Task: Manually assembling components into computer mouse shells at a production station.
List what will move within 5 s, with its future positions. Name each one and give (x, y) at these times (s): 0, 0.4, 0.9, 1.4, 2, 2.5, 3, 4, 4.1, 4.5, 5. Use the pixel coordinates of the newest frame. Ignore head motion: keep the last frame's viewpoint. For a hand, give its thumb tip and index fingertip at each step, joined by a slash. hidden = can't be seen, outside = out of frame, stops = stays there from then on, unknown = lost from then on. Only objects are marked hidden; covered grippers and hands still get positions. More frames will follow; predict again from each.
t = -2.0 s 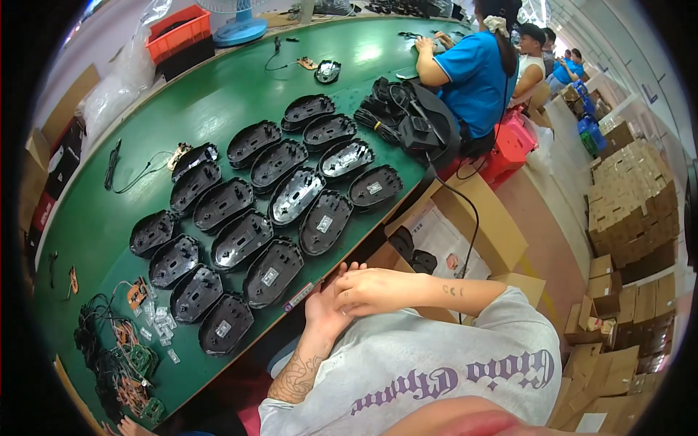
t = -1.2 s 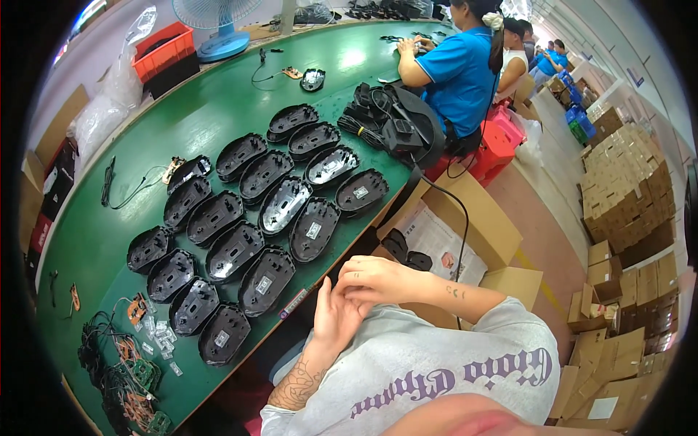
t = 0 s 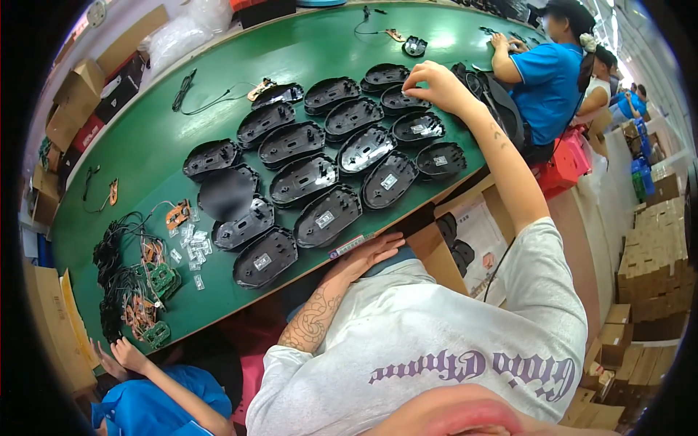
clear plastic lens: hidden hidden hidden hidden hidden (388, 66) (385, 77) hidden hidden hidden (382, 80)
left hand: (385, 238)/(395, 228) (379, 233)/(392, 231) (392, 256)/(403, 247) (409, 222)/(417, 191) (374, 215)/(358, 171) (212, 308)/(196, 296) (210, 311)/(194, 299) (205, 239)/(183, 219) (203, 240)/(182, 221) (208, 226)/(196, 206) (192, 208)/(184, 215)
right hand: (410, 91)/(409, 87) (407, 98)/(407, 94) (410, 97)/(408, 92) (416, 215)/(403, 199) (395, 168)/(391, 157) (392, 64)/(391, 60) (390, 77)/(387, 73) (447, 140)/(439, 137) (448, 143)/(439, 140) (460, 154)/(449, 150) (455, 163)/(445, 157)

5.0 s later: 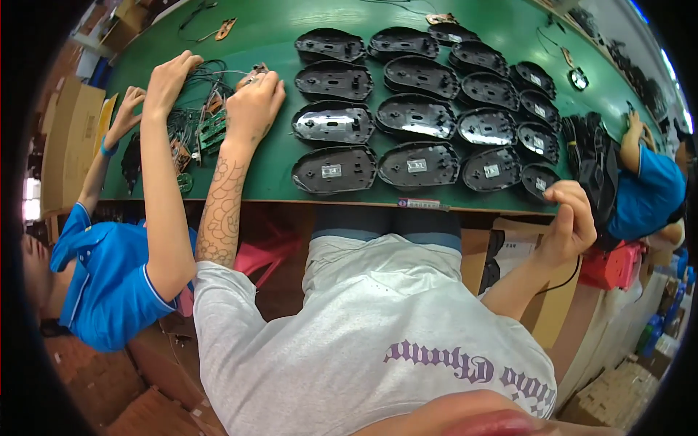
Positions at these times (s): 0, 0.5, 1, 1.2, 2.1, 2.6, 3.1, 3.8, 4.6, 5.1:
handful of clear plastic lenses: hidden hidden (289, 123) (369, 170) (436, 224) (443, 234) (436, 253) (418, 294) stops
clear plastic lens: hidden hidden hidden hidden hidden hidden hidden (445, 292) (501, 129) (486, 129)
left hand: (284, 83)/(272, 85) (268, 55)/(256, 68) (282, 50)/(287, 87) (366, 119)/(376, 150) (435, 189)/(474, 173) (446, 202)/(479, 193) (455, 230)/(489, 242) (442, 282)/(461, 307) (436, 286)/(469, 295) (434, 279)/(466, 289)
right hand: (563, 202)/(557, 189) (560, 210)/(555, 200) (372, 223)/(368, 196) (342, 217)/(340, 162) (469, 218)/(473, 202) (475, 217)/(476, 202) (486, 265)/(472, 253) (473, 307)/(459, 299) (509, 133)/(508, 124) (495, 131)/(493, 123)

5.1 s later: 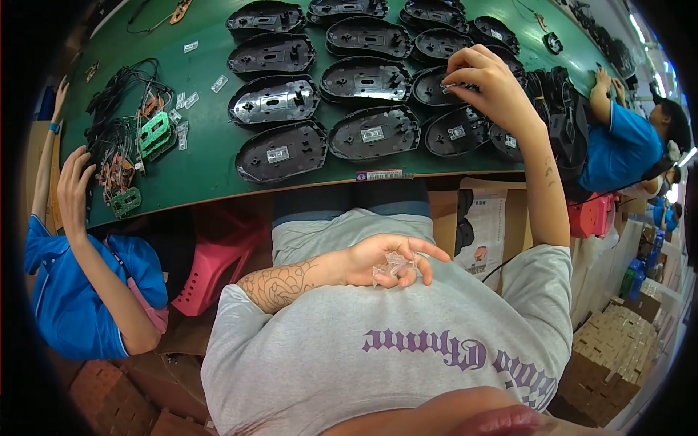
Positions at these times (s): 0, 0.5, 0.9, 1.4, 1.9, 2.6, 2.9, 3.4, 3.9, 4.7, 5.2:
handful of clear plastic lenses: (393, 267) (398, 250) (396, 237) (398, 234) (390, 242) (385, 244) (393, 234) (388, 232) (378, 238) (363, 239) hidden
clear plastic lens: hidden hidden hidden hidden (460, 44) (446, 51) stops
clear plastic lens: hidden hidden hidden hidden hidden hidden hidden hidden (464, 20) (431, 15) (437, 15)
left hand: (408, 253)/(444, 259) (413, 229)/(447, 231) (398, 199)/(439, 192) (403, 193)/(432, 171) (402, 214)/(427, 205) (394, 214)/(419, 205) (398, 197)/(433, 189) (391, 193)/(427, 177) (389, 202)/(418, 190) (372, 206)/(400, 196) (380, 189)/(408, 182)
right hand: (456, 89)/(453, 80) (466, 115)/(464, 100) (426, 236)/(420, 215) (424, 214)/(421, 199) (469, 45)/(470, 38) (458, 51)/(457, 41) (441, 217)/(432, 197) (423, 219)/(416, 206) (474, 26)/(476, 20) (437, 14)/(435, 9) (384, 248)/(384, 233)

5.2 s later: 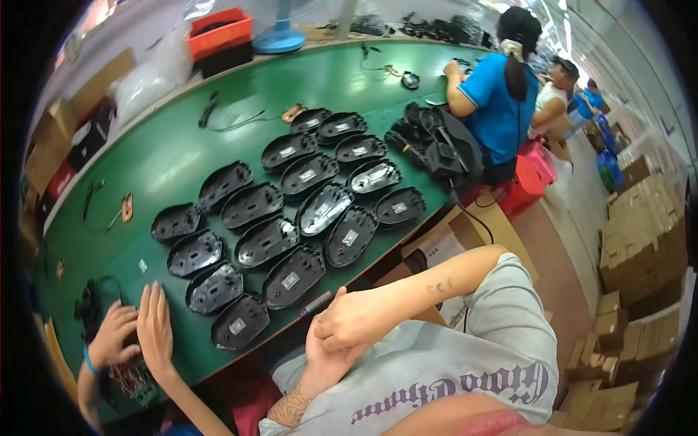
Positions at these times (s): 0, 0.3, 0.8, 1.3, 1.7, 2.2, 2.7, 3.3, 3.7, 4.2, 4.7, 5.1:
handful of clear plastic lenses: hidden hidden hidden (348, 331) hidden hidden hidden (333, 339) (299, 315) (287, 308) (288, 313) (286, 329)
clear plastic lens: hidden hidden hidden hidden hidden (257, 199) (234, 176) (227, 185) stops
clear plastic lens: hidden hidden hidden hidden hidden hidden hidden hidden hidden (294, 273) (271, 225) (260, 199)
left hand: (325, 309)/(344, 291) (331, 300)/(345, 293) (332, 306)/(345, 305) (334, 305)/(348, 312) (329, 305)/(342, 311) (341, 305)/(358, 312) (330, 314)/(353, 316) (325, 318)/(350, 314) (263, 285)/(301, 252) (250, 280)/(289, 243) (256, 285)/(296, 253) (261, 307)/(294, 272)
right hand: (352, 348)/(346, 338) (354, 335)/(346, 326) (355, 321)/(354, 304) (354, 323)/(352, 318) (351, 332)/(350, 320) (267, 200)/(265, 191) (234, 173)/(235, 169) (228, 181)/(223, 172) (304, 284)/(286, 275) (313, 257)/(293, 255) (314, 287)/(295, 287) (261, 196)/(257, 189)

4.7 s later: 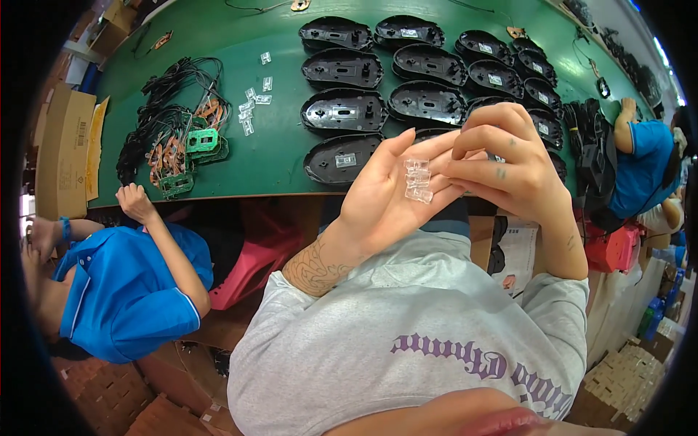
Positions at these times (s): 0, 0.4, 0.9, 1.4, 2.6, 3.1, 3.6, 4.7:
handful of clear plastic lenses: (418, 181) (398, 196) (391, 197) (414, 190) (397, 206) (393, 206) (402, 197) hidden
clear plastic lens: (441, 93) (433, 67) (430, 67) stops
clear plastic lens: hidden hidden hidden (410, 170) (431, 107) (425, 105) stops
clear plastic lens: hidden hidden hidden hidden (394, 197) (389, 197) hidden (346, 115)
clear plastic lens: hidden hidden hidden hidden (398, 212) (393, 213) (403, 199) (357, 223)
left hand: (409, 131)/(464, 131) (394, 157)/(442, 148) (386, 160)/(432, 146) (396, 140)/(452, 143) (381, 156)/(430, 148) (376, 157)/(426, 149) (371, 143)/(433, 131) (323, 168)/(378, 146)
right hand: (465, 173)/(455, 159) (437, 65)/(437, 57) (434, 61)/(434, 54) (427, 184)/(418, 164) (440, 104)/(440, 96) (430, 103)/(431, 95) (415, 182)/(400, 166) (365, 112)/(362, 104)

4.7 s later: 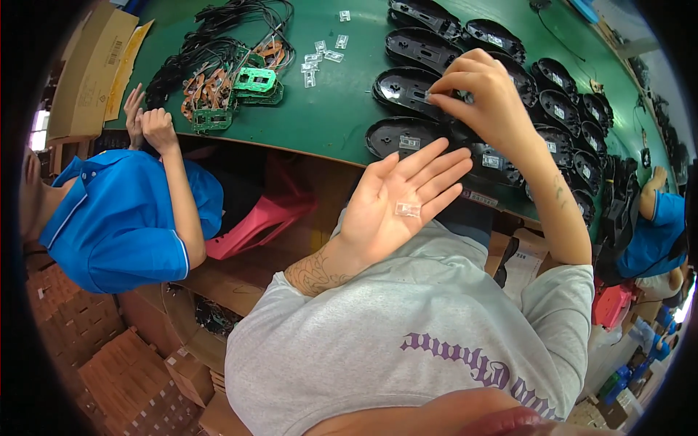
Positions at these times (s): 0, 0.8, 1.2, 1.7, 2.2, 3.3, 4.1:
clear plastic lens: (431, 98) (414, 92) stops
clear plastic lens: (408, 209) (389, 208) (401, 183) (417, 145) hidden (426, 54) (427, 54)
left hand: (392, 143)/(446, 138) (368, 145)/(422, 135) (366, 107)/(428, 90) (390, 114)/(429, 90) (398, 115)/(461, 125) (316, 103)/(324, 84) (322, 105)/(328, 89)
right hand: (441, 101)/(441, 92) (425, 87)/(426, 79) (412, 180)/(402, 159) (434, 153)/(427, 135) (447, 192)/(427, 177) (427, 51)/(431, 47) (427, 49)/(430, 45)

